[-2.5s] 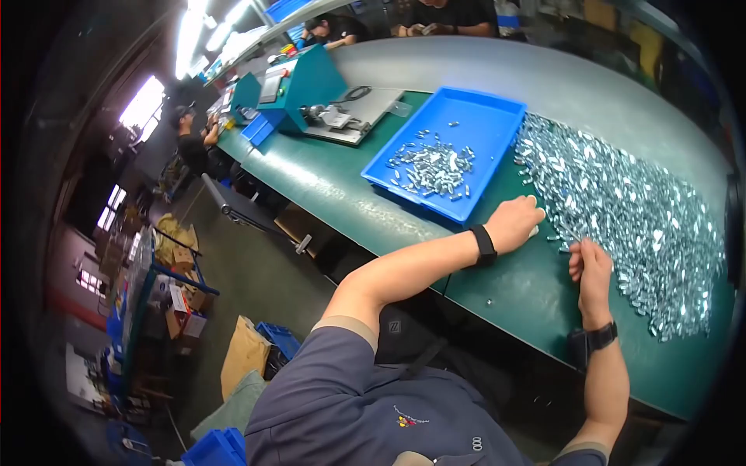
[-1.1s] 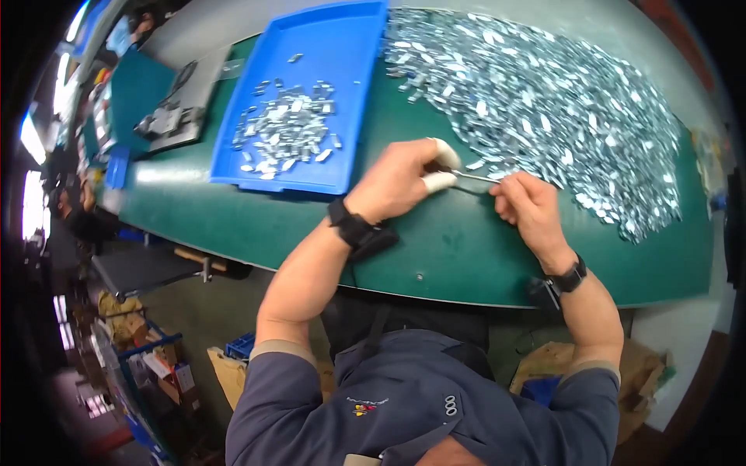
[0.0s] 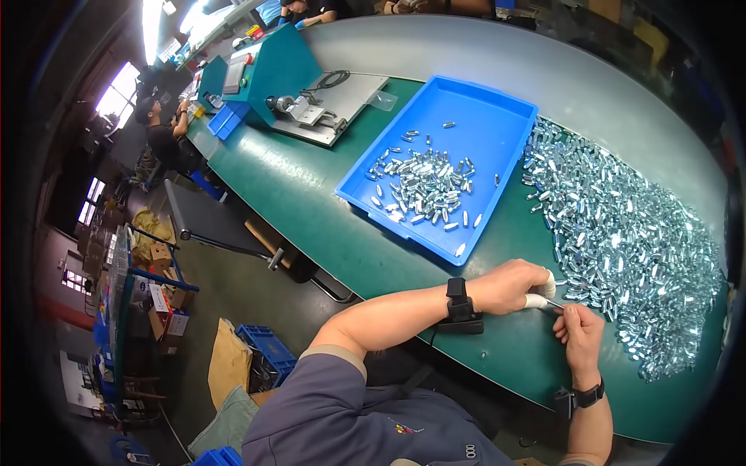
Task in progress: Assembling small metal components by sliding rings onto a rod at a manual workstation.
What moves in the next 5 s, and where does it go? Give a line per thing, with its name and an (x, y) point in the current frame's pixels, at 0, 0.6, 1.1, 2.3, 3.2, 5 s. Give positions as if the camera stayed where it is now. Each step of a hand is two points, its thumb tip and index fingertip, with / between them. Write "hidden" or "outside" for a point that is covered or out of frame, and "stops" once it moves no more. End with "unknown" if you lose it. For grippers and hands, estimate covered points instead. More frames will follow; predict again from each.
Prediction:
thin metal rod: (557, 305) (556, 308) (557, 307) (580, 277) (567, 288) hidden
right hand: (570, 306)/(557, 313) (560, 308)/(553, 320) (562, 307)/(560, 309) (597, 284)/(580, 296) (578, 291)/(570, 298) unknown

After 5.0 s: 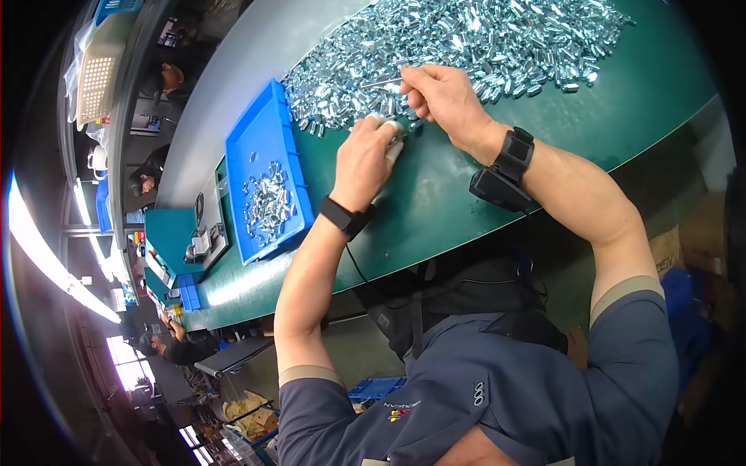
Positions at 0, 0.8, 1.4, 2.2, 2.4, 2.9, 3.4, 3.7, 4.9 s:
thin metal rod: hidden (372, 142) (379, 142) (383, 154) (398, 151) (378, 139) (377, 138) (379, 147) (382, 153)
small silver metal sleeve: hidden (356, 154) (369, 151) (379, 156) (391, 154) (354, 155) hidden hidden hidden
left hand: (396, 148)/(397, 132) (344, 156)/(341, 146) (367, 157)/(366, 148) (376, 161)/(375, 151) (387, 158)/(387, 148) (346, 164)/(344, 156) (343, 172)/(334, 165) (365, 174)/(360, 166) (369, 175)/(365, 167)

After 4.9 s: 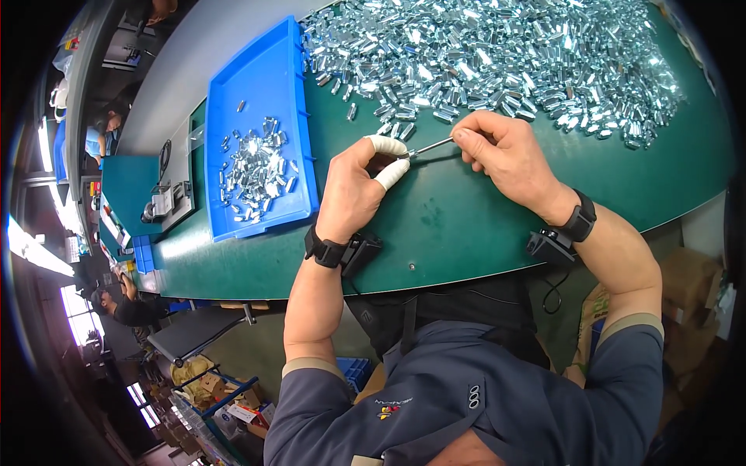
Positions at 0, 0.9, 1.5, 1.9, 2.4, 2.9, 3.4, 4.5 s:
thin metal rod: (435, 144) (434, 160) (428, 142) (429, 137) (429, 142) (435, 155) (421, 148) (425, 140)
small silver metal sleeve: (409, 155) (425, 165) hidden hidden hidden hidden hidden hidden
small silver metal sleeve: hidden hidden hidden hidden (405, 147) (398, 153) (391, 158) hidden
left hand: (405, 165)/(401, 153) (421, 177)/(415, 166) (308, 125)/(297, 112) (366, 135)/(356, 124) (404, 158)/(398, 146) unknown
right hand: (460, 134)/(455, 143) (441, 152)/(449, 170) (451, 127)/(451, 149) (451, 129)/(449, 145) (452, 135)/(451, 147) (447, 147)/(452, 165) (450, 140)/(453, 156) (449, 132)/(454, 150)

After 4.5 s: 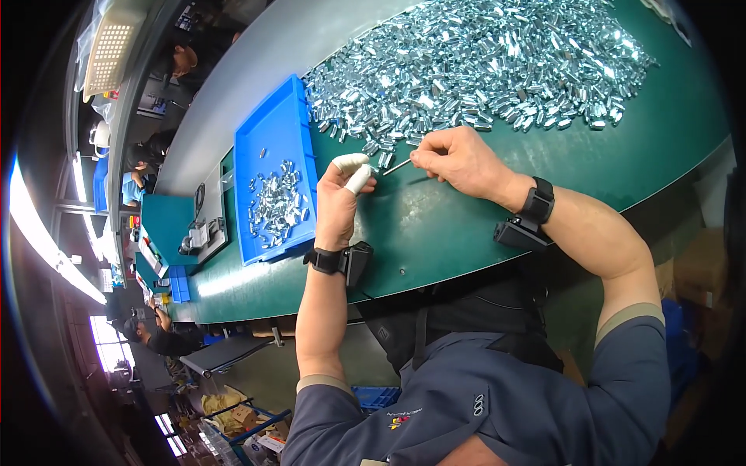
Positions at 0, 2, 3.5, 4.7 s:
thin metal rod: (397, 165) hidden (419, 163) (426, 163)
left hand: (369, 171)/(367, 161) (374, 173)/(372, 151) (400, 182)/(394, 175) (413, 176)/(412, 171)

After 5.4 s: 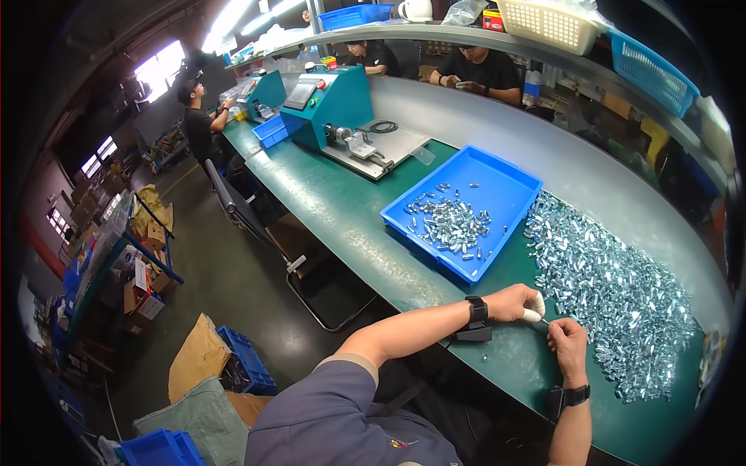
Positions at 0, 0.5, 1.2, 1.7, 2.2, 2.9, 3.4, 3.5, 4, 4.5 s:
thin metal rod: (545, 322) (545, 321) (546, 321) (548, 311) (547, 309) (546, 309) (545, 305) (550, 315) stops
small silver metal sleeve: (541, 318) (541, 318) (541, 318) (536, 303) hidden hidden hidden hidden hidden hidden
small silver metal sleeve: hidden hidden hidden hidden hidden hidden (530, 292) (538, 303) (543, 308) (546, 314)
right hand: (553, 324)/(550, 328) (553, 322)/(549, 329) (554, 321)/(548, 331) (562, 315)/(555, 325) (563, 313)/(556, 330) (559, 315)/(551, 324) (561, 311)/(554, 324) (563, 317)/(557, 330) (570, 314)/(562, 324) (563, 313)/(555, 328)

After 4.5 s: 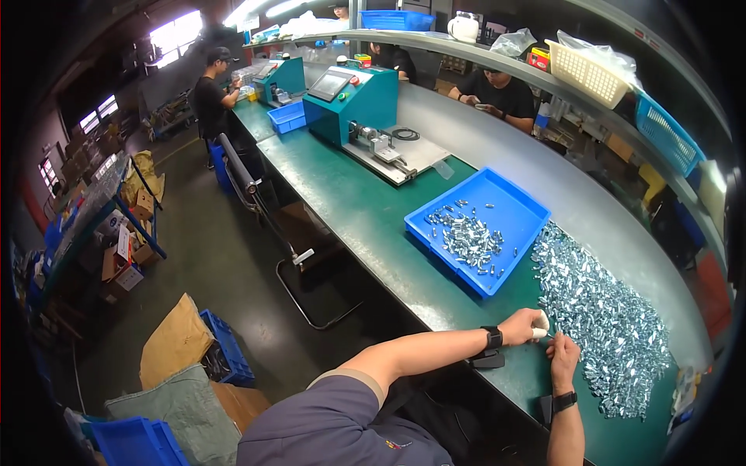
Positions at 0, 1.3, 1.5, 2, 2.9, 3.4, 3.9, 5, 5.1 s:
small silver metal sleeve: (545, 333) (545, 334) (545, 333) (544, 334) (544, 334) (534, 289) hidden hidden hidden
left hand: (545, 333)/(543, 330) (544, 333)/(543, 331) (544, 332)/(544, 329) (544, 333)/(543, 331) (543, 335)/(543, 332) (531, 291)/(531, 286) (520, 279)/(523, 269) (532, 327)/(534, 318) (533, 333)/(534, 324)

